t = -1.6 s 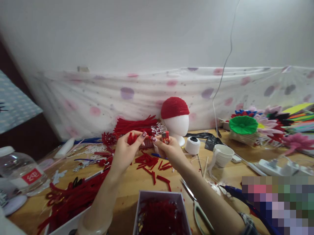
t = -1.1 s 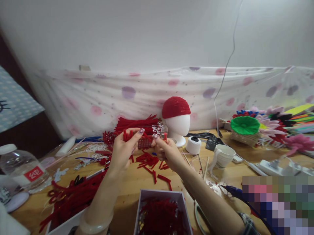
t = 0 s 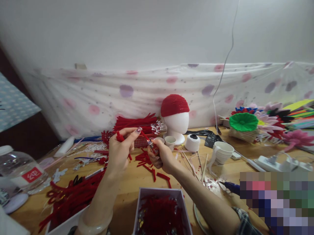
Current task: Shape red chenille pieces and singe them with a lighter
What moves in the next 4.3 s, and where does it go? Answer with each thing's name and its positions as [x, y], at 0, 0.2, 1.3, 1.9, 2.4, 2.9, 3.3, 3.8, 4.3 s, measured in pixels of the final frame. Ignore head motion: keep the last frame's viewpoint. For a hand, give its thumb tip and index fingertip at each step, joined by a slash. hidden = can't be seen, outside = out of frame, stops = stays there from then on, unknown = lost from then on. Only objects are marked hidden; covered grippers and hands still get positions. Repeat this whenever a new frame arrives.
red lighter: [154, 148] [159, 140] [164, 141] [154, 148] [155, 148] [163, 140] [172, 134] [160, 142] [165, 137]
bunch of short red chenille pieces: [123, 137] [122, 136] [135, 142] [127, 138] [127, 137] [126, 137] [128, 138] [142, 148] [138, 141]
left hand: [140, 129]/[139, 130] [140, 128]/[138, 129] [152, 141]/[153, 143] [149, 133]/[141, 134] [149, 131]/[143, 133] [147, 130]/[141, 134] [151, 138]/[147, 140] [159, 159]/[159, 150] [155, 142]/[152, 141]
right hand: [150, 139]/[154, 153] [156, 131]/[157, 149] [147, 149]/[158, 154] [150, 141]/[154, 154] [149, 139]/[154, 154] [162, 127]/[163, 146] [172, 122]/[171, 141] [147, 145]/[150, 148] [151, 137]/[154, 145]

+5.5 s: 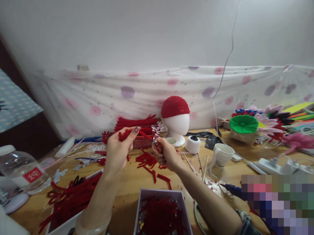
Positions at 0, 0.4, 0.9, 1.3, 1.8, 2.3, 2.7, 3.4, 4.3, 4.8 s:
red lighter: [158, 146] [158, 146] [164, 141] [169, 136] [159, 146] [155, 149] [155, 149] [159, 145] [158, 146] [155, 148]
bunch of short red chenille pieces: [125, 136] [126, 135] [148, 152] [144, 141] [134, 136] [130, 136] [132, 136] [130, 136] [136, 140] [137, 141]
left hand: [142, 129]/[139, 130] [142, 128]/[138, 129] [147, 137]/[149, 137] [156, 136]/[150, 139] [152, 135]/[145, 136] [147, 133]/[142, 134] [149, 133]/[143, 134] [148, 132]/[141, 133] [137, 140]/[146, 134] [138, 139]/[148, 134]

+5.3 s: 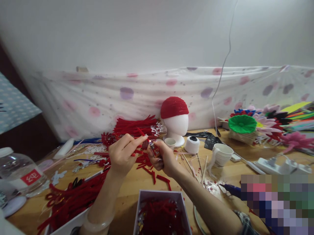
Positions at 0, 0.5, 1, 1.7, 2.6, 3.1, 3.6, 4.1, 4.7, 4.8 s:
red lighter: [155, 149] [166, 141] [167, 138] [165, 143] [157, 147] [152, 145] [157, 144] [162, 142] [168, 140] [165, 141]
bunch of short red chenille pieces: [137, 142] [138, 144] [152, 177] [139, 149] [120, 138] [118, 139] [119, 139] [116, 137] [133, 141] [131, 140]
left hand: [138, 141]/[146, 136] [141, 142]/[150, 139] [157, 194]/[164, 192] [155, 153]/[152, 151] [139, 131]/[137, 131] [135, 130]/[133, 132] [135, 129]/[134, 133] [135, 128]/[132, 130] [153, 138]/[148, 142] [150, 138]/[145, 143]
right hand: [152, 142]/[152, 154] [162, 128]/[162, 143] [163, 128]/[165, 143] [153, 149]/[158, 155] [154, 140]/[155, 150] [151, 141]/[156, 149] unknown

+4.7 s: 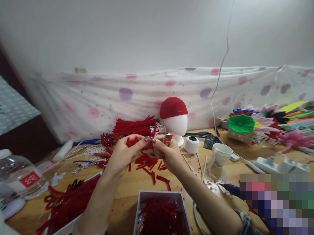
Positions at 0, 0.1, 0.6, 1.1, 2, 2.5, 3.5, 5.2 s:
red lighter: [167, 140] [164, 141] [160, 147] [155, 152] [149, 154] [151, 153] [158, 145] hidden
bunch of short red chenille pieces: [133, 142] [131, 140] [131, 142] [123, 139] [125, 139] [125, 139] [142, 154] [123, 136]
left hand: [153, 138]/[147, 143] [149, 138]/[145, 143] [151, 145]/[145, 146] [142, 135]/[137, 137] [144, 134]/[139, 136] [145, 135]/[139, 136] [151, 160]/[152, 158] [139, 134]/[138, 131]
right hand: [152, 140]/[152, 144] [148, 145]/[150, 149] [145, 153]/[150, 156] [150, 139]/[154, 159] [147, 145]/[151, 161] [147, 143]/[152, 159] [147, 152]/[148, 154] unknown

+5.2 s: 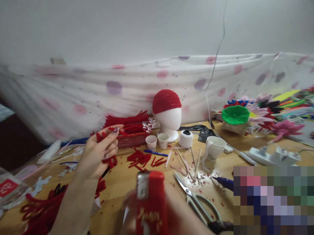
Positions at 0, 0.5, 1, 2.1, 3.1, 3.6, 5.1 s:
red lighter: hidden hidden hidden [139, 147] [150, 132] [152, 134] [137, 149]
bunch of short red chenille pieces: [104, 135] [109, 136] [105, 132] [102, 134] [96, 134] [116, 138] [106, 136]
left hand: [124, 131]/[123, 128] [123, 135]/[124, 127] [127, 121]/[123, 117] [121, 122]/[119, 125] [118, 122]/[114, 126] [137, 133]/[134, 138] [128, 129]/[124, 129]

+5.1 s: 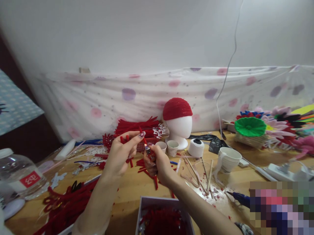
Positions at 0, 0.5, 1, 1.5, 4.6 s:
red lighter: [150, 153] [155, 150] [159, 146] [188, 130] [181, 165]
bunch of short red chenille pieces: [126, 139] [124, 138] [123, 138] [153, 181] hidden
left hand: [146, 134]/[140, 134] [144, 134]/[139, 134] [144, 133]/[139, 134] [158, 193]/[163, 196] [135, 142]/[135, 139]
right hand: [149, 145]/[150, 160] [152, 139]/[153, 157] [157, 132]/[158, 153] [188, 113]/[185, 135] [170, 164]/[178, 169]

